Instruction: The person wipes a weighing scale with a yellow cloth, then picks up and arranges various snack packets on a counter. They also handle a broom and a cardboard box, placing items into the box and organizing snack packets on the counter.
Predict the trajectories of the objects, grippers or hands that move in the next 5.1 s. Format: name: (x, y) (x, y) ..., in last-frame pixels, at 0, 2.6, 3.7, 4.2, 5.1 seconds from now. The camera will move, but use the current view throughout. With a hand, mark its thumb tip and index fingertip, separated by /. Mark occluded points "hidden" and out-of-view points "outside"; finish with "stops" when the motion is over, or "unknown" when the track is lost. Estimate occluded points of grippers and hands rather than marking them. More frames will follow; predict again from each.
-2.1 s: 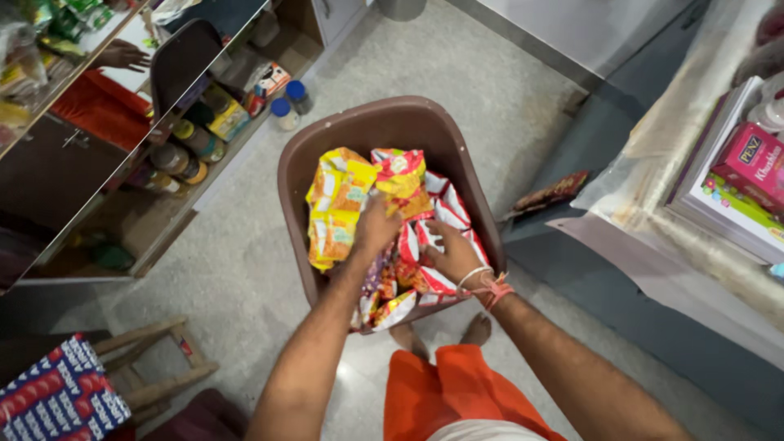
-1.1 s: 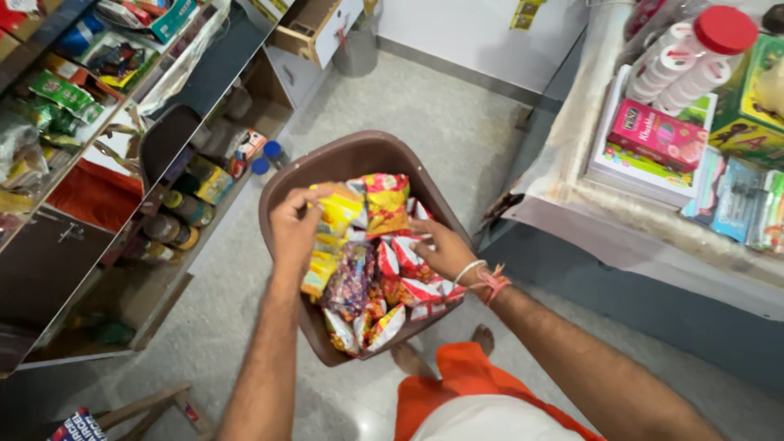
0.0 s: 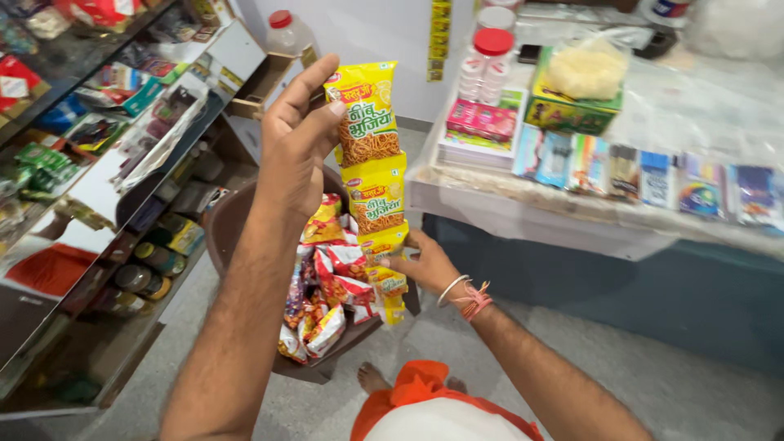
strip of yellow snack packets: (377, 202) outside outside outside outside
left hand: (340, 109)/(339, 61) outside outside outside outside
right hand: (389, 260)/(391, 236) outside outside outside outside

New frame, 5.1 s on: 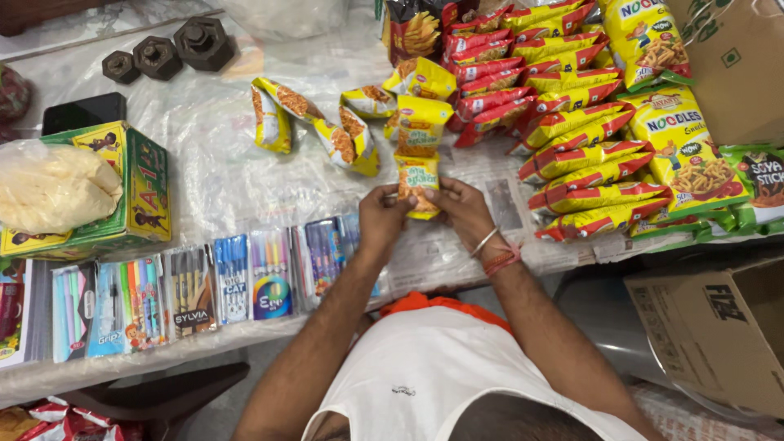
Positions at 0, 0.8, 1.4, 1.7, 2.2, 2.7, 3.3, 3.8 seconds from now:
strip of yellow snack packets: (394, 129) (401, 117) (402, 118) (405, 127) (404, 128) (405, 131) (422, 135) (422, 150)
left hand: (414, 197)/(405, 188) (420, 205)/(419, 201) (415, 217)/(414, 200) (405, 214)/(398, 211) (433, 183)/(413, 144) (436, 160)/(430, 135) (421, 219)/(419, 178) (432, 230)/(440, 171)
right hand: (431, 192)/(428, 180) (451, 216)/(444, 173) (438, 195)/(435, 162) (437, 193)/(439, 158) (454, 166)/(450, 135) (499, 145)/(460, 159) (466, 165)/(443, 160) (480, 181)/(447, 176)

